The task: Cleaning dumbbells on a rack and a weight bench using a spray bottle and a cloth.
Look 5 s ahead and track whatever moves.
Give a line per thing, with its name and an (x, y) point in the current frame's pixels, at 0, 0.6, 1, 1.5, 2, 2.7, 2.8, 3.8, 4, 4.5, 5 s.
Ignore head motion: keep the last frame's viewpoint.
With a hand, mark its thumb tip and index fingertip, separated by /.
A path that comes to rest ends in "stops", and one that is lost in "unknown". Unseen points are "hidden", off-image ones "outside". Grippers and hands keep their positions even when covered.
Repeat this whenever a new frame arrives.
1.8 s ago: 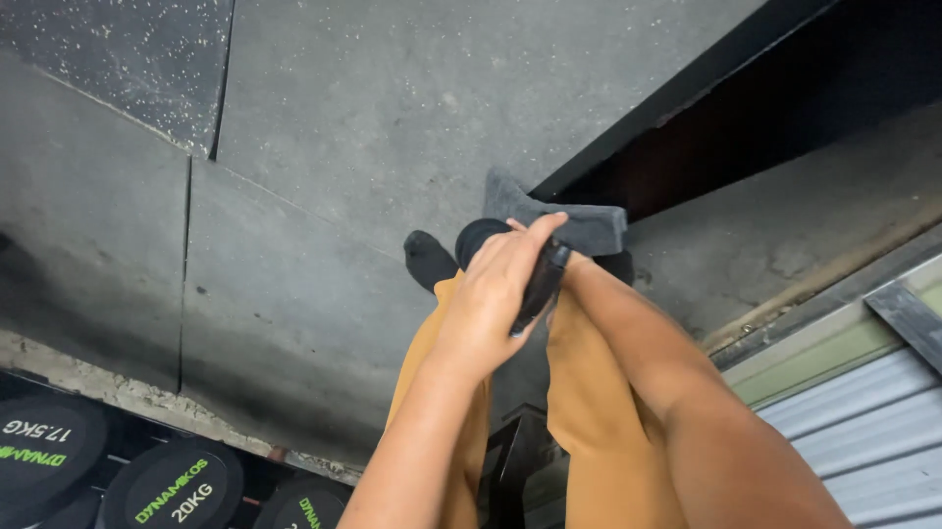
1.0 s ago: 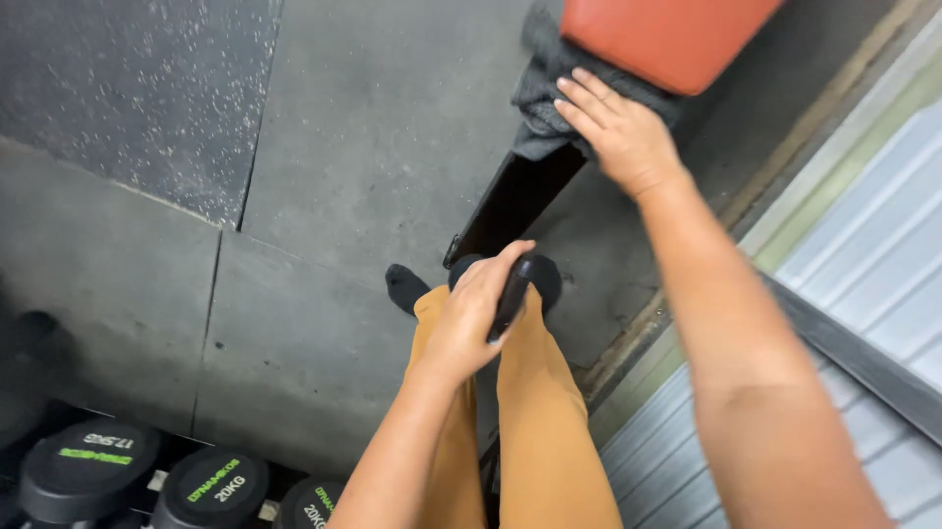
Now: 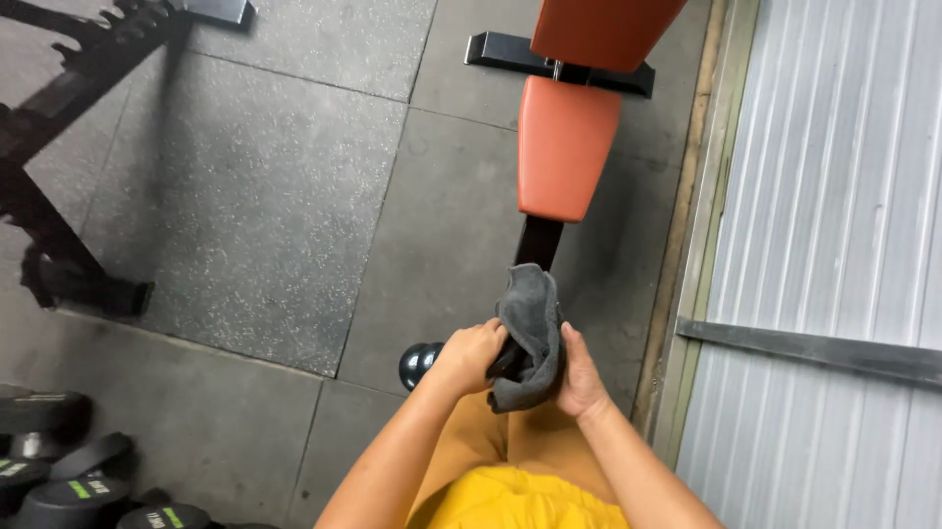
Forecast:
black spray bottle: (449, 364) (522, 268) (551, 179) (519, 191) (515, 180) (520, 176) (521, 175) (535, 175) (535, 188) (522, 241) (597, 248)
dark grey cloth: (528, 335) (571, 245) (613, 121) (557, 154) (567, 97) (569, 93) (582, 97) (587, 161) (536, 212) (564, 225) (648, 216)
left hand: (490, 375)/(502, 333) (540, 279)/(546, 233) (574, 190)/(575, 147) (540, 202)/(538, 162) (529, 194)/(526, 151) (538, 190)/(533, 147) (540, 187)/(533, 146) (564, 171)/(548, 150) (561, 189)/(541, 163) (533, 250)/(541, 205) (618, 256)/(639, 196)
right hand: (564, 328)/(534, 320) (595, 237)/(569, 241) (598, 153)/(605, 112) (537, 198)/(537, 167) (536, 118)/(540, 90) (549, 118)/(543, 89) (559, 112)/(566, 81) (568, 184)/(570, 161) (548, 214)/(539, 221) (596, 233)/(567, 222) (683, 223)/(653, 205)

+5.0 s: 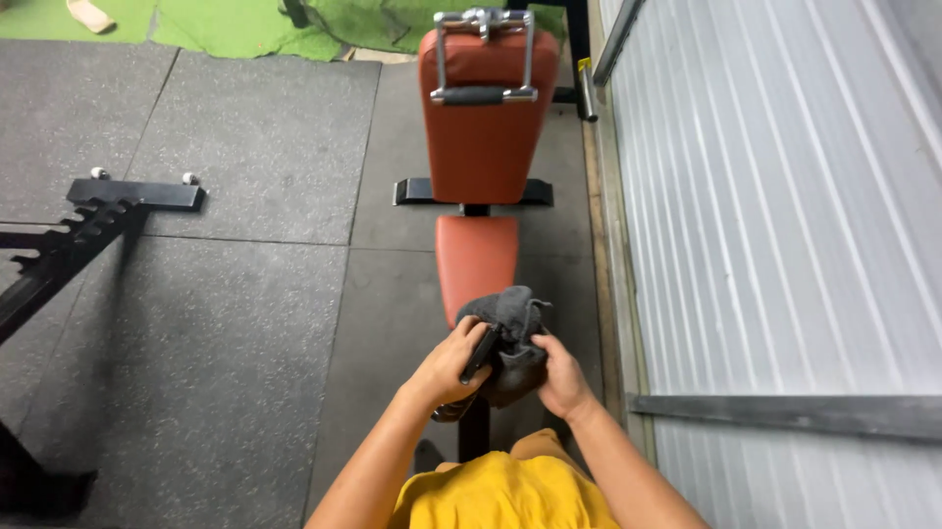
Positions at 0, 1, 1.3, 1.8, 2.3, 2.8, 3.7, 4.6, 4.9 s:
black spray bottle: (468, 372) (669, 232) (650, 186) (552, 77) (528, 99) (540, 101) (537, 35) (522, 59) (524, 56)
dark grey cloth: (511, 335) (715, 260) (693, 210) outside (480, 28) (506, 14) outside outside outside
left hand: (486, 375)/(490, 326) (681, 237)/(690, 194) (660, 177)/(667, 137) (562, 65)/(557, 26) (539, 86)/(524, 60) (543, 86)/(515, 63) (544, 26)/outside (529, 38)/(512, 9) (535, 39)/(516, 9)
right hand: (537, 335)/(513, 325) (750, 244)/(714, 244) (728, 189)/(694, 189) outside (470, 17)/(452, 16) (529, 15)/(501, 8) (521, 6)/outside outside outside

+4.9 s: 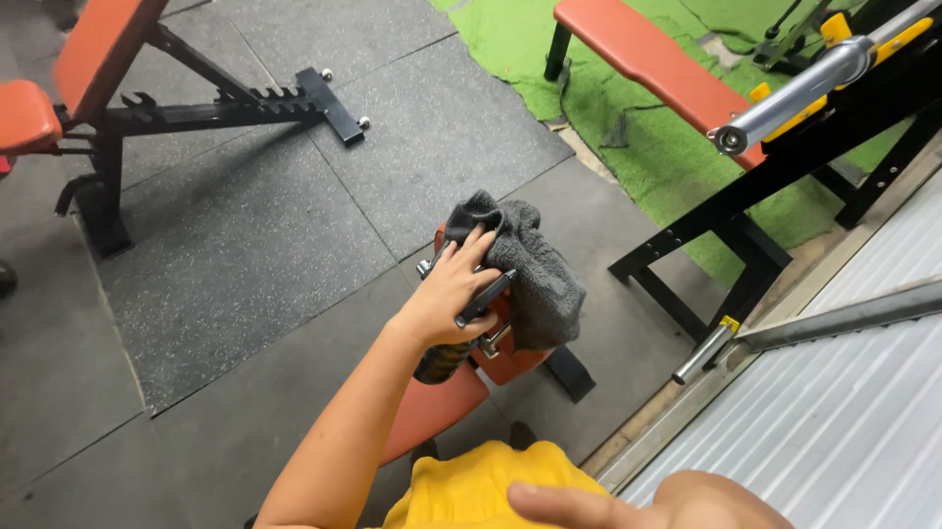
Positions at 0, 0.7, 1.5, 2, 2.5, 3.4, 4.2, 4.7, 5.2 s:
black spray bottle: (461, 331) (459, 336) (464, 365) (465, 365) (469, 365) (449, 380) (458, 366) (466, 361) (460, 366)
dark grey cloth: (524, 267) (514, 260) (521, 253) (523, 265) (520, 245) (494, 282) (507, 302) (540, 328) (567, 324)
left hand: (491, 325)/(501, 283) (488, 325)/(500, 284) (489, 354)/(486, 312) (493, 353)/(487, 310) (496, 352)/(490, 311) (484, 364)/(480, 302) (473, 367)/(484, 316) (472, 371)/(480, 314) (491, 355)/(482, 312)
right hand: (548, 374)/(526, 337) (506, 260)/(496, 228) (525, 251)/(528, 222) (535, 266)/(535, 230) (507, 224)/(518, 216) (454, 280)/(477, 223) (499, 331)/(503, 282) (553, 300)/(557, 333) (557, 309)/(583, 337)

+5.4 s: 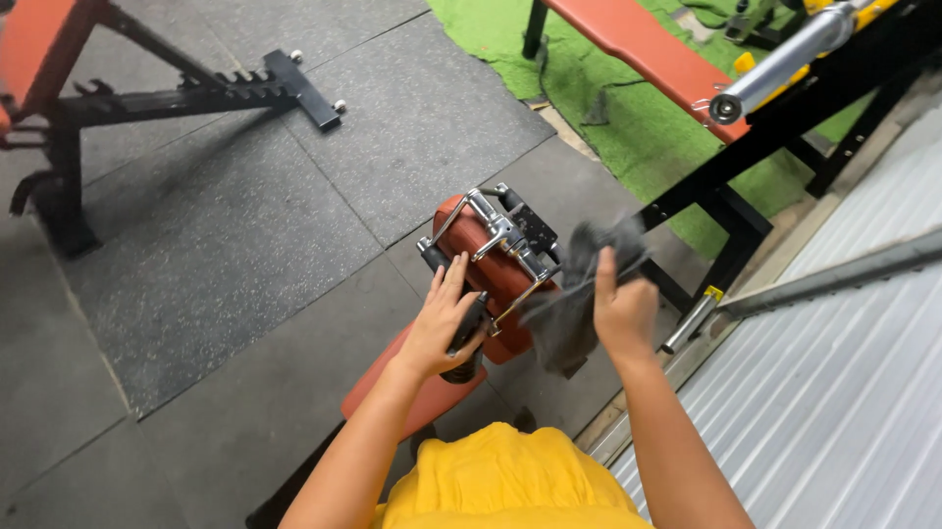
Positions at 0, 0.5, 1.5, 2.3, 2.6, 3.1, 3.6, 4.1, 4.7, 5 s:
black spray bottle: (465, 344) (427, 367) (385, 363) (399, 362) (400, 356) (442, 345) (460, 346) (454, 331) (468, 307) (546, 307)
dark grey cloth: (586, 287) (504, 257) (499, 297) (435, 316) (444, 308) (458, 280) (460, 275) (461, 266) (511, 237) (597, 237)
chrome double-grip cable row handle: (495, 250) (495, 250) (495, 250) (495, 250) (495, 250) (495, 250) (505, 250) (497, 236) (545, 234) (636, 235)
left hand: (488, 330)/(482, 296) (442, 357)/(434, 316) (405, 352)/(410, 315) (415, 352)/(422, 321) (406, 342)/(418, 301) (446, 333)/(453, 295) (461, 328)/(459, 291) (464, 319)/(470, 289) (486, 301)/(504, 275) (566, 301)/(587, 265)
right hand: (594, 256)/(603, 280) (477, 269)/(460, 230) (457, 300)/(433, 273) (447, 337)/(437, 271) (448, 303)/(466, 280) (509, 276)/(490, 255) (501, 262)/(516, 220) (499, 254)/(496, 216) (547, 263)/(547, 218) (639, 255)/(638, 211)

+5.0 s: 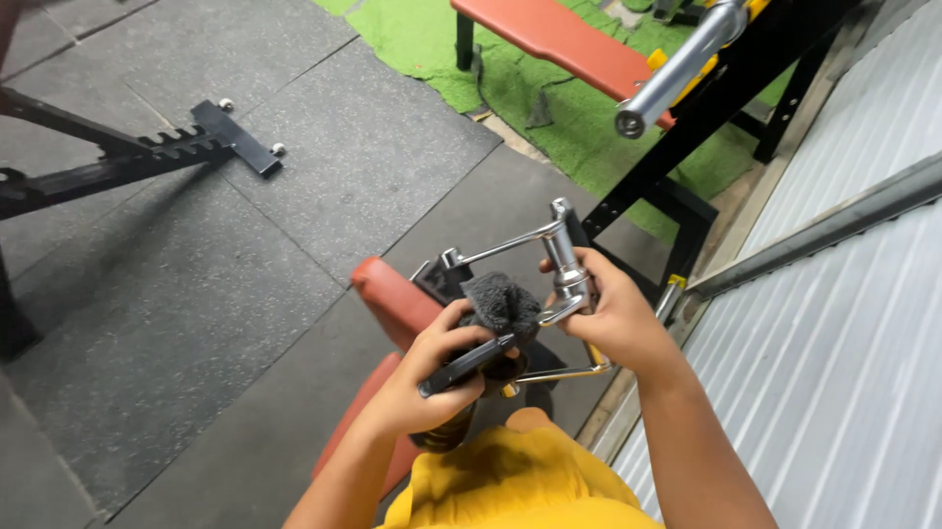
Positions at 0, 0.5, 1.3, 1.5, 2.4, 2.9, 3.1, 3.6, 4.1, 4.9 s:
black spray bottle: (453, 397) (522, 341) (623, 194) (617, 199) (609, 205) (620, 201) (634, 201) (670, 185) (690, 186) (683, 213)
dark grey cloth: (499, 309) (593, 253) (649, 125) (639, 134) (627, 146) (642, 144) (658, 143) (695, 134) (720, 133) (707, 161)
chrome double-grip cable row handle: (545, 294) (654, 252) (696, 106) (688, 90) (692, 83) (682, 80) (676, 83) (667, 87) (673, 75) (672, 74)
left hand: (476, 384)/(490, 343) (541, 323)/(559, 270) (639, 189)/(658, 153) (633, 194)/(651, 161) (623, 200)/(633, 170) (636, 201)/(651, 169) (653, 197)/(671, 168) (687, 190)/(704, 158) (710, 188)/(728, 157) (701, 216)/(719, 184)
right hand: (550, 315)/(544, 267) (700, 253)/(676, 209) (746, 56)/(745, 35) (716, 50)/(723, 28) (692, 24)/(695, 22) (691, 29)/(703, 42) (689, 29)/(704, 50) (698, 32)/(699, 51) (712, 23)/(712, 44) outside/(716, 38)

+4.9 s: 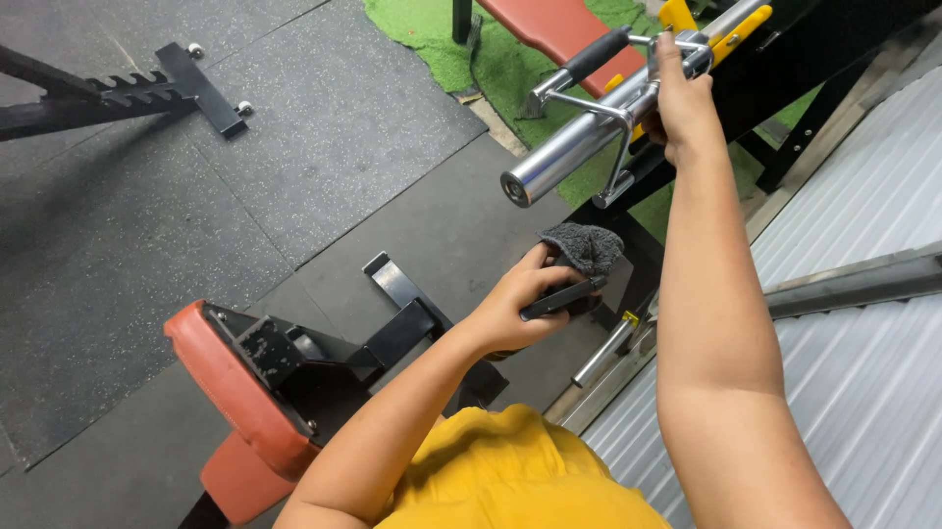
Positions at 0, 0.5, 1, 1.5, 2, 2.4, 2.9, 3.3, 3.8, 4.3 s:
black spray bottle: (542, 312) (531, 318) (506, 313) (411, 335) (190, 439) outside (93, 510) outside (175, 489) (215, 455)
dark grey cloth: (581, 253) (571, 259) (545, 251) (428, 264) (369, 277) (174, 409) (233, 347) (223, 384) (272, 326) (262, 332)
left hand: (562, 320)/(587, 285) (554, 323)/(574, 288) (530, 317)/(550, 285) (429, 324)/(434, 285) (210, 417)/(177, 360) outside (111, 488)/(95, 449) (180, 520)/(169, 482) (201, 491)/(191, 443) (237, 452)/(221, 413)
right hand: (662, 34)/(655, 81) (672, 64)/(651, 90) (604, 173)/(660, 141) (460, 274)/(455, 244) (389, 227)/(383, 232) (168, 389)/(172, 327) (171, 343)/(157, 293) (235, 423)/(209, 376) (280, 289)/(312, 291) (264, 296)/(291, 292)

